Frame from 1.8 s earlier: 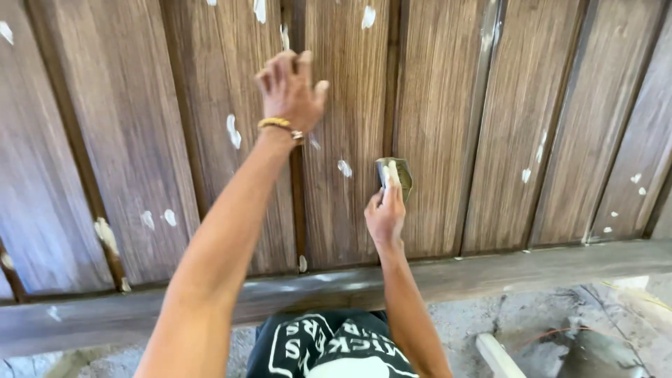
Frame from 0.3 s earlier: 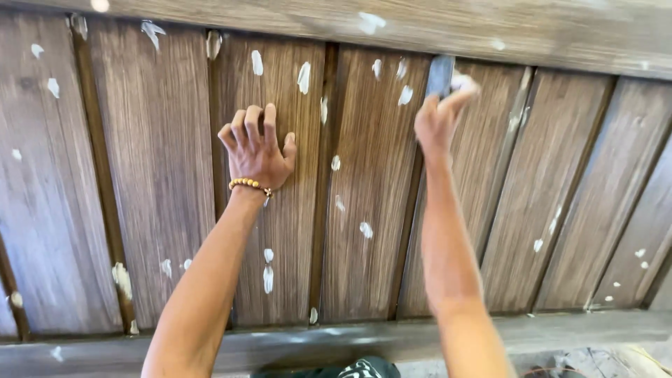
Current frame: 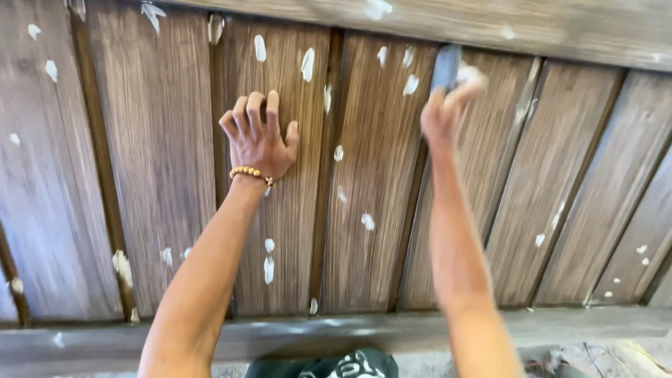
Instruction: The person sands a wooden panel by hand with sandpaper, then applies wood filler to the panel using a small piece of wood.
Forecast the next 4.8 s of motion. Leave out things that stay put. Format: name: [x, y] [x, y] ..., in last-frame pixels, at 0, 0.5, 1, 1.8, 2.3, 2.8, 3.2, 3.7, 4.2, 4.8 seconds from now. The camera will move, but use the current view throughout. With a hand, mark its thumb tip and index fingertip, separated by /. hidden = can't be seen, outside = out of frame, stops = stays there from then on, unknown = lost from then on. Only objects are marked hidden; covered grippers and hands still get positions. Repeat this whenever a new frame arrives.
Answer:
folded sandpaper: [447, 69] [440, 86] [445, 94] [417, 198] [396, 221] [394, 296] [391, 289] [398, 297] [400, 303] [431, 163]
left hand: [290, 130]/[271, 97] [291, 133]/[273, 100] [293, 130]/[275, 98] [283, 133]/[262, 104] [274, 320]/[249, 320] [281, 330]/[263, 331] stops
right hand: [439, 106]/[476, 98] [435, 113]/[449, 102] [421, 116]/[436, 94] [412, 200]/[425, 188] [418, 237]/[405, 246] [411, 308]/[402, 313] [410, 308]/[396, 314] [414, 312]/[400, 316] [409, 322]/[395, 326] [440, 188]/[442, 191]

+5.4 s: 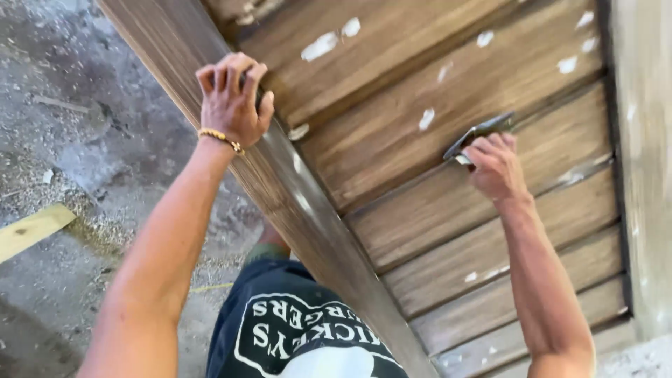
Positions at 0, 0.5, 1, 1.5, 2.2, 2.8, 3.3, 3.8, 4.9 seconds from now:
folded sandpaper: [479, 136] [560, 93] [386, 65] [313, 104] [317, 110] [319, 115] [337, 95] [365, 96] [386, 87]
left hand: [265, 89]/[259, 60] [265, 86]/[247, 53] [225, 10]/outside [219, 9]/outside [219, 13]/outside [224, 14]/outside [222, 12]/outside [222, 9]/outside [269, 7]/outside
right hand: [457, 159]/[451, 156] [543, 114]/[533, 104] [377, 107]/[359, 99] [317, 136]/[295, 124] [310, 140]/[295, 130] [308, 147]/[291, 134] [334, 137]/[317, 123] [342, 135]/[334, 125] [375, 80]/[389, 85]

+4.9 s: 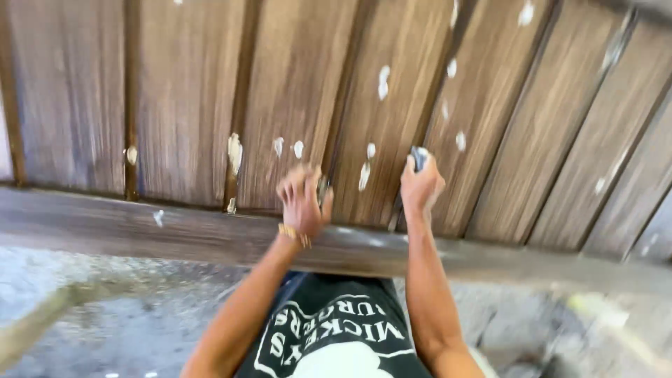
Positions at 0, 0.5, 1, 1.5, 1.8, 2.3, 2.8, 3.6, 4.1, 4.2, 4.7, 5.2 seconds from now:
folded sandpaper: [418, 159] [449, 51] outside [448, 62] outside outside [465, 2] [413, 168] [404, 178] [405, 186] [421, 142] [352, 75]
left hand: [329, 196]/[314, 172] [296, 35]/outside [300, 28]/outside [298, 23]/outside [299, 32]/outside [297, 30]/outside [295, 30]/outside [292, 27]/outside [283, 37]/outside [284, 39]/[270, 2] [289, 39]/[267, 0] outside
right hand: [408, 161]/[418, 155] [428, 67]/[432, 60] [452, 6]/outside [446, 59]/[469, 43] [454, 30]/[473, 16] [445, 24]/[476, 5] [446, 32]/[456, 10] [407, 169]/[422, 164] [396, 170]/[413, 150] [389, 185]/[406, 168] [412, 146]/[428, 130] [331, 86]/[344, 63]

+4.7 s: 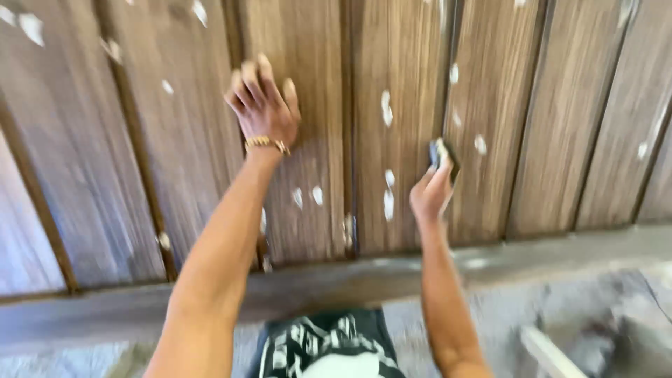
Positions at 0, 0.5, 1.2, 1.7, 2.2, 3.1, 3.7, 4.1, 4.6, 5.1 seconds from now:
folded sandpaper: [443, 158] [359, 112] outside outside outside [358, 131] [359, 33] [347, 219] [345, 174] [344, 211]
left hand: [289, 92]/[262, 64] [179, 77]/[133, 45] [179, 73]/[133, 40] [179, 74]/[134, 39] [177, 65]/[131, 28] [178, 74]/[131, 41] [179, 76]/[132, 43] [177, 71]/[135, 43] [220, 259]/[198, 254] [222, 290]/[207, 286]
right hand: [435, 163]/[448, 144] [341, 126]/[350, 102] outside [354, 30]/[363, 8] [365, 15]/outside [344, 140]/[354, 135] [344, 51]/[355, 20] [349, 215]/[362, 210] [363, 185]/[353, 196] [365, 233]/[352, 240]

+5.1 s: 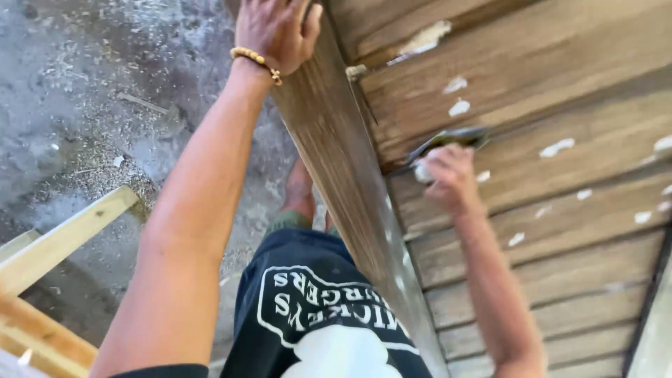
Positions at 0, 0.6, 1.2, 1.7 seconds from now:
folded sandpaper: [446, 145] [432, 146] [421, 163] [448, 151]
right hand: [422, 176]/[413, 165] [427, 179]/[419, 166] [409, 184]/[403, 182] [422, 175]/[422, 171]

